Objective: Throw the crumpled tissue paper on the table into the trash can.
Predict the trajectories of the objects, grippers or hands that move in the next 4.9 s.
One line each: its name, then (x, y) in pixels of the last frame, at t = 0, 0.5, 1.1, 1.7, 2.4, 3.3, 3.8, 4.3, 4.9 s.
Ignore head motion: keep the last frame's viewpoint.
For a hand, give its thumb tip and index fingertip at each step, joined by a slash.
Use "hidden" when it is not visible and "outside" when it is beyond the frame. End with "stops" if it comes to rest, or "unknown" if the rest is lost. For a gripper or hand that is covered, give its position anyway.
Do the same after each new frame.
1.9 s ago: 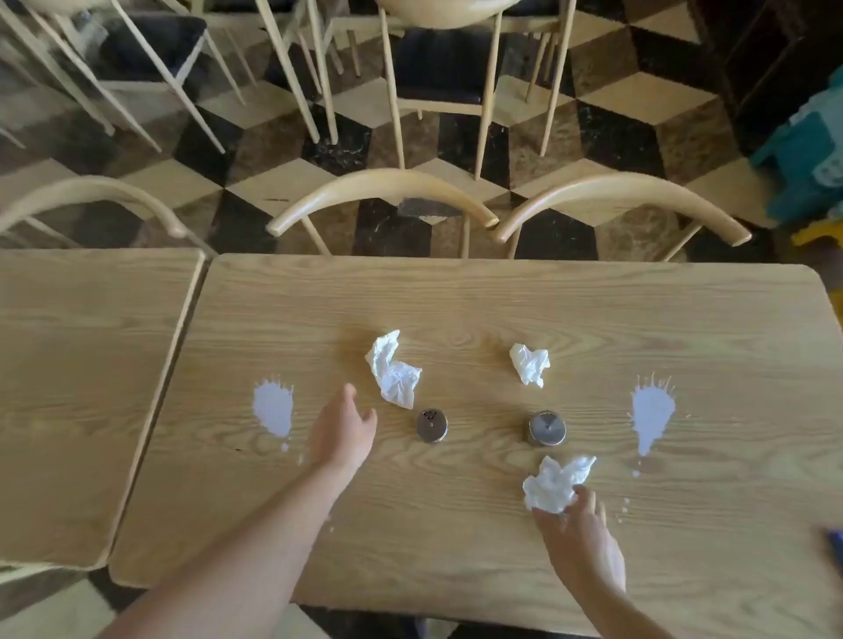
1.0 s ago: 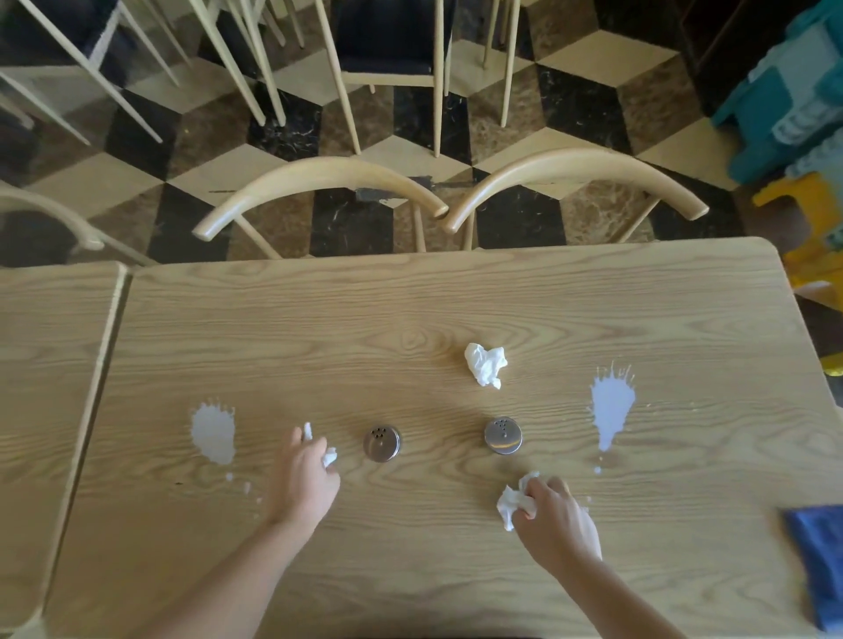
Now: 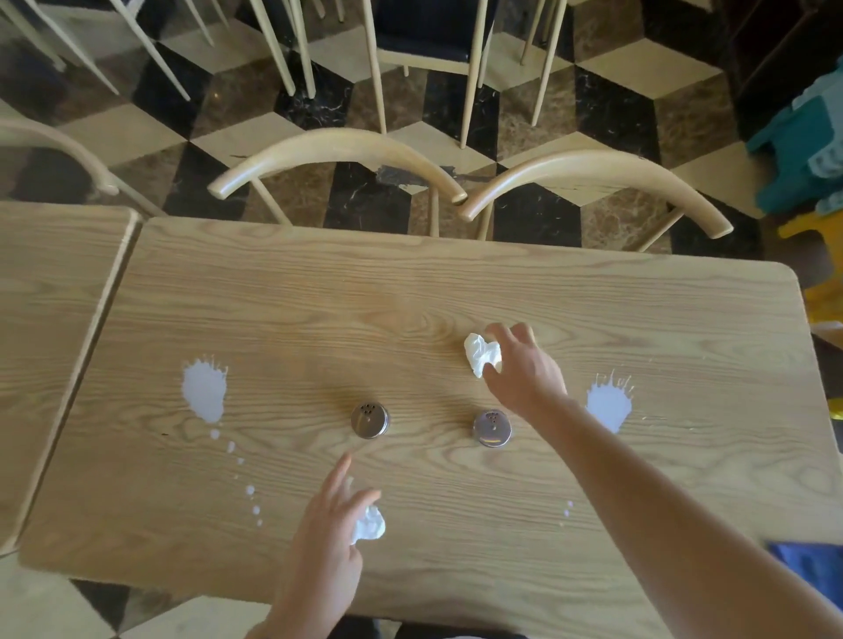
crumpled white tissue: (365, 522) (337, 551) (346, 523) (371, 610) outside outside outside outside (830, 547)
crumpled white tissue: (369, 524) (337, 553) (347, 524) (373, 608) outside outside outside outside (835, 547)
small crumpled white tissue: (482, 353) (471, 345) hidden hidden outside outside outside outside outside
left hand: (334, 539)/(384, 491) (360, 530)/(341, 558) (350, 545)/(357, 527) outside outside outside outside outside outside
right hand: (491, 365)/(488, 333) (486, 348)/(475, 348) (484, 557)/(458, 553) outside outside outside outside outside outside

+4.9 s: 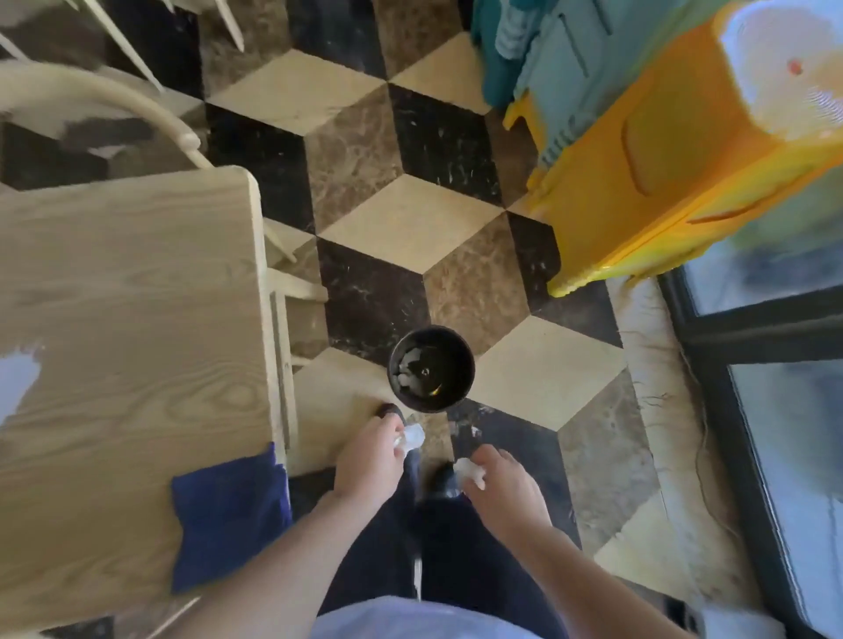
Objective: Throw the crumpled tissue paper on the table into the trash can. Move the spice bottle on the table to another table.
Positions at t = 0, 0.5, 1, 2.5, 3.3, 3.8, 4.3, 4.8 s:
crumpled white tissue: (410, 437) (424, 427) (424, 366) (424, 366) hidden hidden hidden hidden
crumpled white tissue: (412, 436) (426, 426) (424, 368) (424, 368) hidden hidden hidden hidden
small crumpled white tissue: (469, 472) (458, 419) (442, 372) (442, 372) hidden hidden hidden hidden
left hand: (400, 442)/(401, 435) (417, 412)/(420, 403) (427, 403)/(417, 387) outside outside outside outside outside
right hand: (467, 473)/(472, 464) (456, 403)/(455, 403) (454, 412)/(459, 384) (424, 571)/(427, 546) outside outside outside outside

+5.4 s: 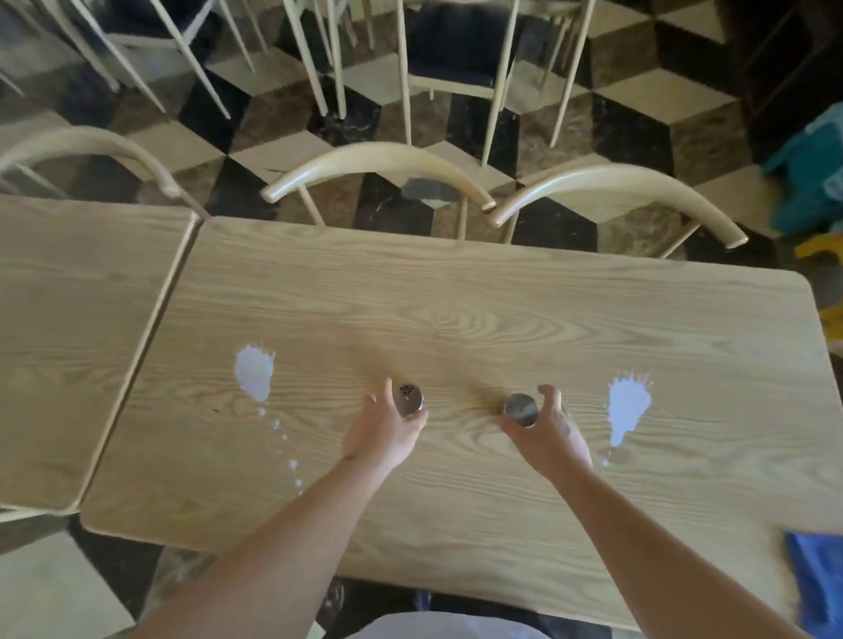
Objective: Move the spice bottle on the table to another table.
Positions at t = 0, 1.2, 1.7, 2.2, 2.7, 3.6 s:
metal spice shaker with large holes: (408, 399) (327, 528) outside outside outside outside
metal spice shaker with fine holes: (520, 410) (457, 492) (191, 637) outside outside (19, 407)
left hand: (424, 407)/(387, 383) (348, 544)/(320, 505) outside outside outside outside
right hand: (501, 414)/(538, 392) (436, 514)/(456, 487) outside/(175, 637) outside outside outside

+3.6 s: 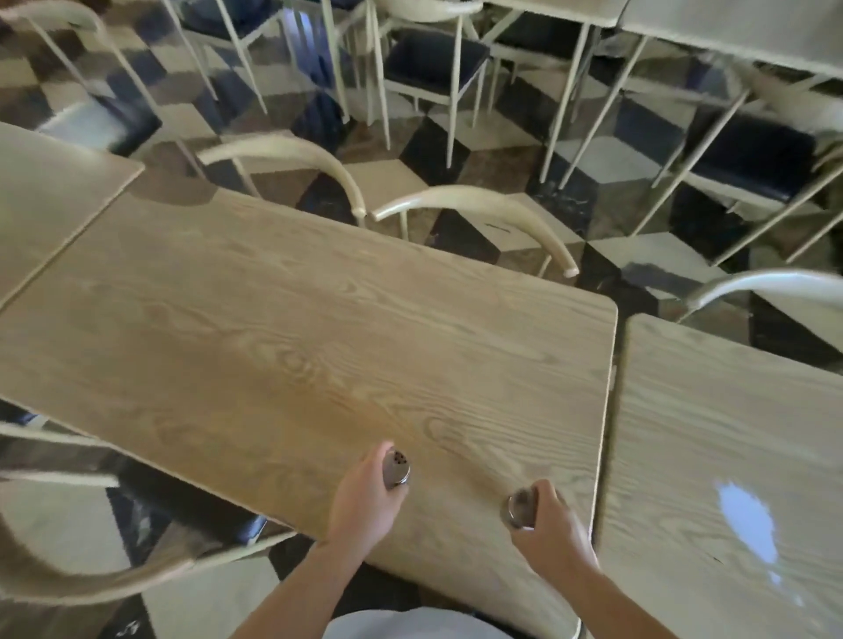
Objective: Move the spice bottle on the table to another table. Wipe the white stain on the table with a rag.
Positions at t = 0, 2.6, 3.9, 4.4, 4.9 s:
left hand: (408, 479)/(396, 445) outside outside outside outside
right hand: (511, 526)/(525, 507) outside outside outside outside

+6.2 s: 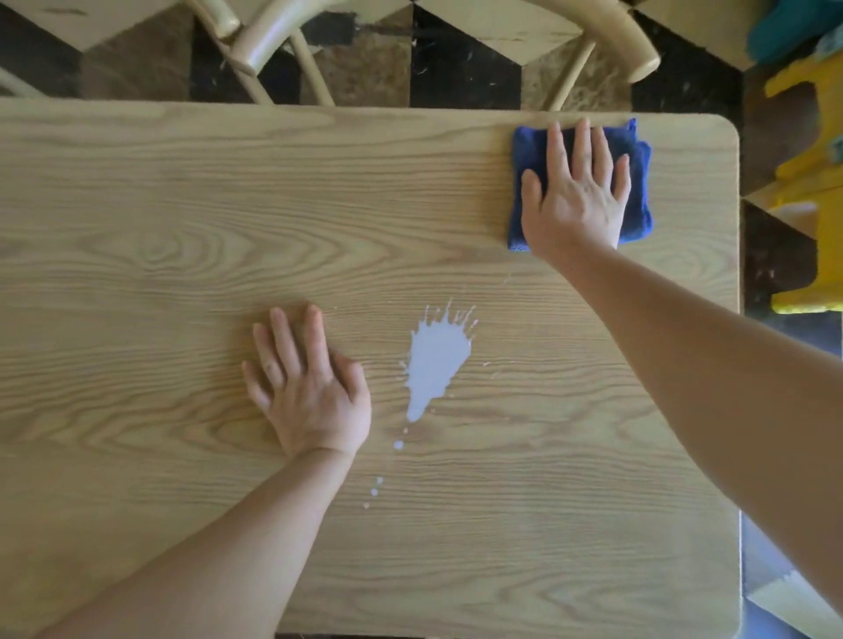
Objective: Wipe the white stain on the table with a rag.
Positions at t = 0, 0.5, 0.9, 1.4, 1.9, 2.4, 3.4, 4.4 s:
blue rag: (580, 184) (507, 523) (530, 477) (420, 185) (440, 179) (510, 384) (505, 167) (465, 474)
left hand: (339, 364)/(307, 315) (337, 363)/(310, 316) (338, 362)/(309, 314) (337, 360)/(308, 316) (332, 356)/(311, 313) (331, 356)/(311, 313) (264, 441)/(232, 390) (263, 443)/(232, 391)
right hand: (535, 173)/(562, 130) (463, 510)/(500, 462) (483, 458)/(517, 413) (367, 172)/(413, 129) (383, 179)/(410, 129) (462, 378)/(496, 330) (463, 150)/(497, 108) (419, 465)/(457, 416)

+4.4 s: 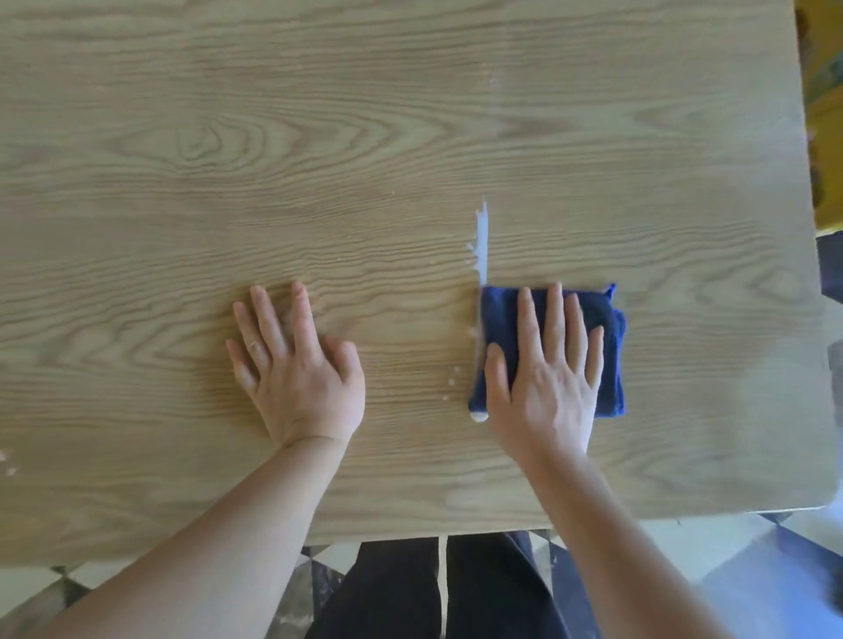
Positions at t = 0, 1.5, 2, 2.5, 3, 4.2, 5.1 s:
blue rag: (549, 352) (522, 85) (565, 160) (593, 496) (453, 498) (540, 472) (548, 429)
right hand: (500, 349)/(533, 296) (484, 69)/(506, 20) (531, 153)/(547, 102) (557, 482)/(595, 438) (407, 508)/(425, 450) (490, 467)/(511, 409) (518, 460)/(495, 407)

